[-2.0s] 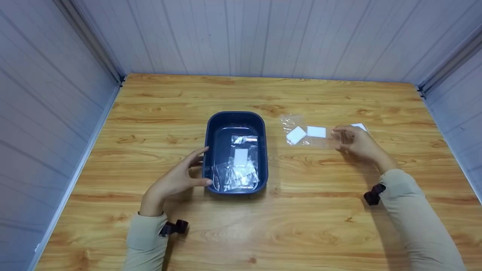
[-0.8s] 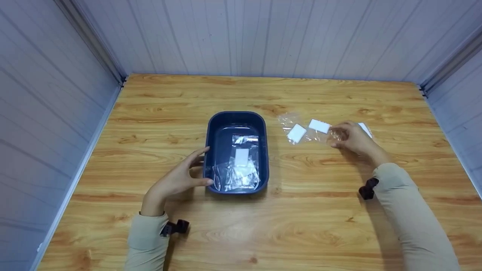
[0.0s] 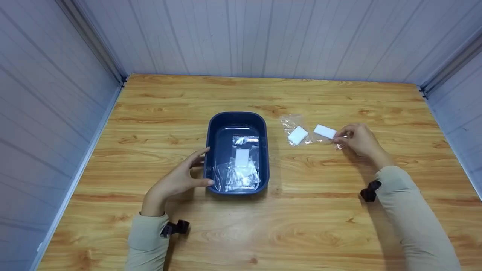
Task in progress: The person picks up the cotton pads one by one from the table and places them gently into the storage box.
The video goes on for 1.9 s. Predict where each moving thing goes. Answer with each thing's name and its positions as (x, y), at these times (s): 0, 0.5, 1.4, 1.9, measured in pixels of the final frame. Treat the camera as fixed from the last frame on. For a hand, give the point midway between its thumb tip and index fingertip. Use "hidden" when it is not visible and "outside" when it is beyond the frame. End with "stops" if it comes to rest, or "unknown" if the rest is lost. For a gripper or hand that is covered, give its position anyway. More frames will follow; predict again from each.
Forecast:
cotton pad in clear zip bag: (326, 134) (331, 130) (329, 126) (320, 126)
right hand: (333, 138) (340, 128) (336, 127) (328, 127)

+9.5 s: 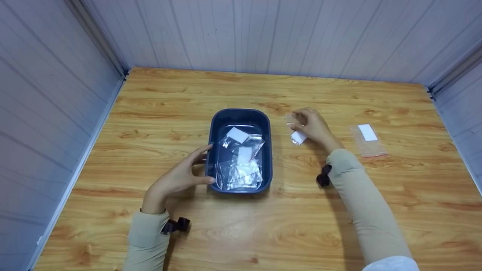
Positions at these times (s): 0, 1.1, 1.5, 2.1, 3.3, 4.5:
cotton pad in clear zip bag: (297, 133) (300, 135) (301, 135) (302, 131) (285, 137) (250, 153)
right hand: (290, 118) (294, 122) (296, 121) (301, 120) (288, 125) (250, 144)

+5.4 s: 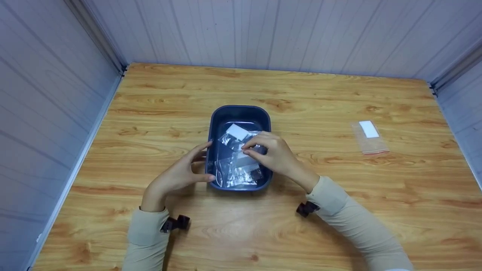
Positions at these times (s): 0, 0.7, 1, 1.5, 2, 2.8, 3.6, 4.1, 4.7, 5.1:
right hand: (241, 149) (237, 145) (243, 142) (256, 139) (272, 136) (294, 134) (323, 131) (341, 128) (355, 130) (362, 133)

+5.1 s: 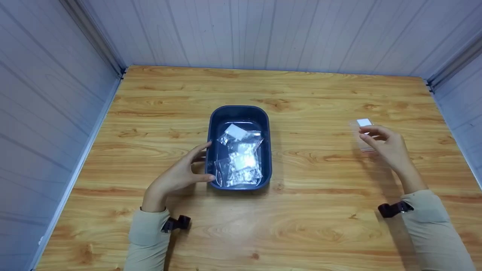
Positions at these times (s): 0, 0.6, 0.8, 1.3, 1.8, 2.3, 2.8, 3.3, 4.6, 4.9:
cotton pad in clear zip bag: (364, 131) (364, 131) (364, 131) (365, 133) (364, 132) (366, 131) (367, 131) (373, 128) (351, 136) (344, 136)
right hand: (359, 131) (366, 134) (367, 135) (366, 141) (361, 143) (359, 143) (362, 141) (375, 131) (368, 125) (362, 126)

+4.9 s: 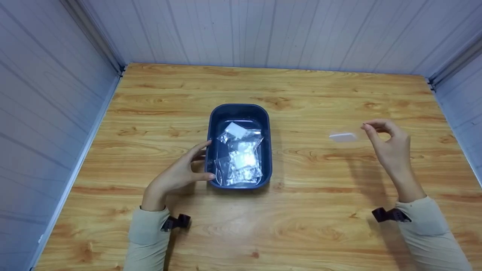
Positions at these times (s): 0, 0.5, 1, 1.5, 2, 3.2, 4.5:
cotton pad in clear zip bag: (346, 135) (331, 136) (311, 135) (289, 134) (270, 132) (244, 133) (238, 158)
right hand: (363, 125) (347, 124) (327, 122) (305, 119) (282, 119) (244, 118) (229, 148)

